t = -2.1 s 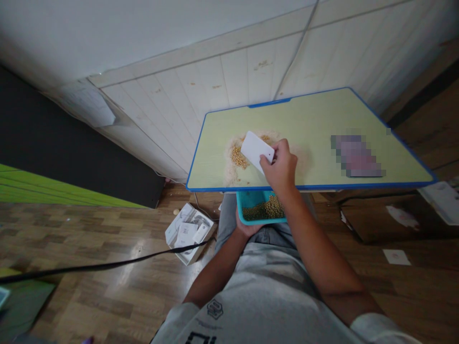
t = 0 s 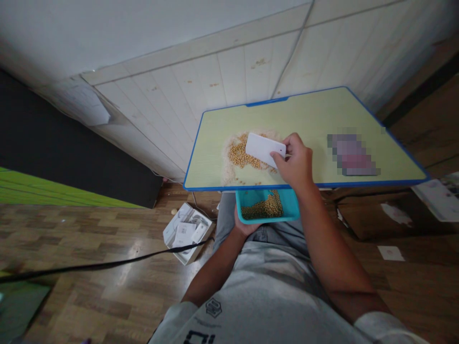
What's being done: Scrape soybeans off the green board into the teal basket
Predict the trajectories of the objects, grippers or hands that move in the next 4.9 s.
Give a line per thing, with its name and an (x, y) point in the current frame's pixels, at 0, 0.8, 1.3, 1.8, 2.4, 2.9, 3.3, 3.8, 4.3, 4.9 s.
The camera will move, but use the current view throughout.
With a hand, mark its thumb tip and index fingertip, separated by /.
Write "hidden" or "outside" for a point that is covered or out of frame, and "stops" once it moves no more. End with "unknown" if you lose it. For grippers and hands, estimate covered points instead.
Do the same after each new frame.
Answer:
white plastic scraper card: (265, 150) (264, 157) (264, 162) (262, 163) (263, 170) (263, 171) (259, 171) (256, 172) (257, 164) (256, 168)
left hand: (244, 196)/(260, 192) (244, 195)/(259, 190) (244, 194)/(258, 188) (243, 194)/(258, 188) stops
right hand: (272, 155)/(279, 149) (272, 159)/(279, 155) (273, 163)/(280, 160) (270, 165)/(275, 161) (271, 168)/(278, 165) (271, 169)/(279, 165) (267, 169)/(273, 166) (261, 171)/(270, 168) stops

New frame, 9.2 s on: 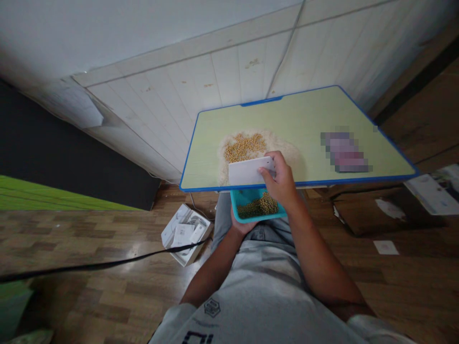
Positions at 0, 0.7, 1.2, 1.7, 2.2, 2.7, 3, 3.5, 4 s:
white plastic scraper card: (251, 171) (253, 167) (250, 171) (246, 173) (289, 151) (290, 157) (291, 157) (291, 159) (286, 163)
right hand: (258, 169)/(261, 162) (260, 167)/(264, 161) (258, 169)/(263, 163) (253, 170)/(257, 164) (295, 155)/(308, 151) (297, 160)/(307, 155) (298, 160)/(308, 154) (299, 161)/(309, 155) (294, 164)/(303, 158)

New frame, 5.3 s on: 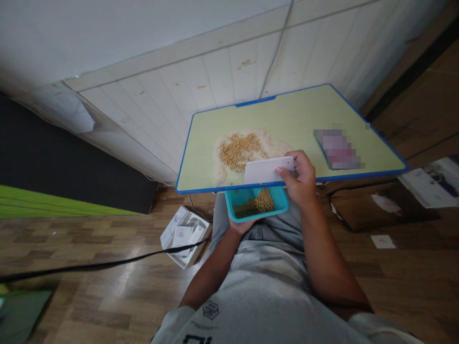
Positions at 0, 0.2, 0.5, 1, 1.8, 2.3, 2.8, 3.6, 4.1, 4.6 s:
white plastic scraper card: (269, 170) (269, 172) (270, 174) (270, 176) (251, 174) (249, 175) (275, 160) (276, 161) (283, 156) (256, 164)
right hand: (275, 169)/(284, 165) (276, 170)/(283, 167) (275, 172)/(283, 172) (275, 173)/(283, 173) (258, 171)/(264, 170) (257, 173)/(260, 171) (282, 162)/(290, 159) (283, 163)/(289, 158) (289, 159)/(299, 156) (263, 167)/(271, 164)

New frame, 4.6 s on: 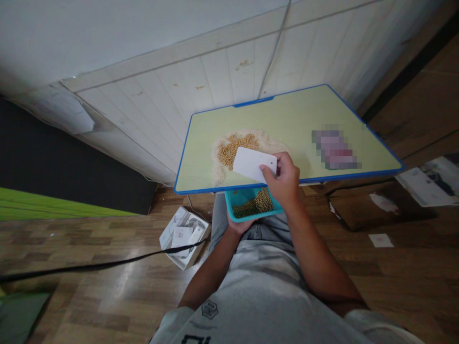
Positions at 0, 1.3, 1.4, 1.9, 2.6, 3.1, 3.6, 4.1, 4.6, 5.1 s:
white plastic scraper card: (255, 164) (270, 154) (267, 156) (252, 167) (253, 173) (262, 161) (272, 154) (271, 153) (262, 158) (266, 155)
right hand: (261, 167)/(270, 164) (277, 157)/(285, 156) (274, 159)/(282, 157) (259, 168)/(264, 165) (261, 170)/(267, 167) (270, 163)/(277, 160) (280, 158)/(285, 155) (279, 156)/(285, 153) (270, 159)/(275, 156) (273, 158)/(277, 155)

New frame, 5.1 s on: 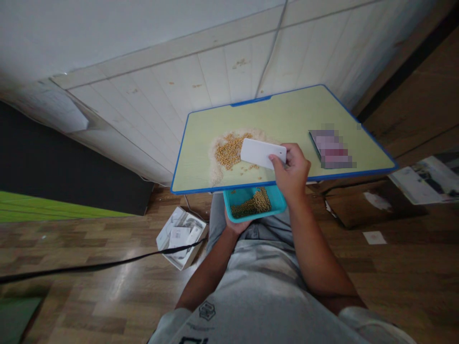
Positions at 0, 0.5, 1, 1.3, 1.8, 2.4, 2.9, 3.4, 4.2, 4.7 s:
white plastic scraper card: (263, 154) (255, 161) (253, 169) (255, 170) (254, 170) (244, 173) (259, 159) (259, 161) (277, 151) (270, 154)
right hand: (270, 157)/(275, 154) (262, 162)/(267, 158) (260, 167)/(266, 163) (263, 168)/(268, 164) (261, 168)/(267, 165) (251, 170)/(256, 167) (267, 161)/(275, 159) (265, 163)/(272, 159) (283, 153)/(291, 153) (274, 155)/(283, 153)

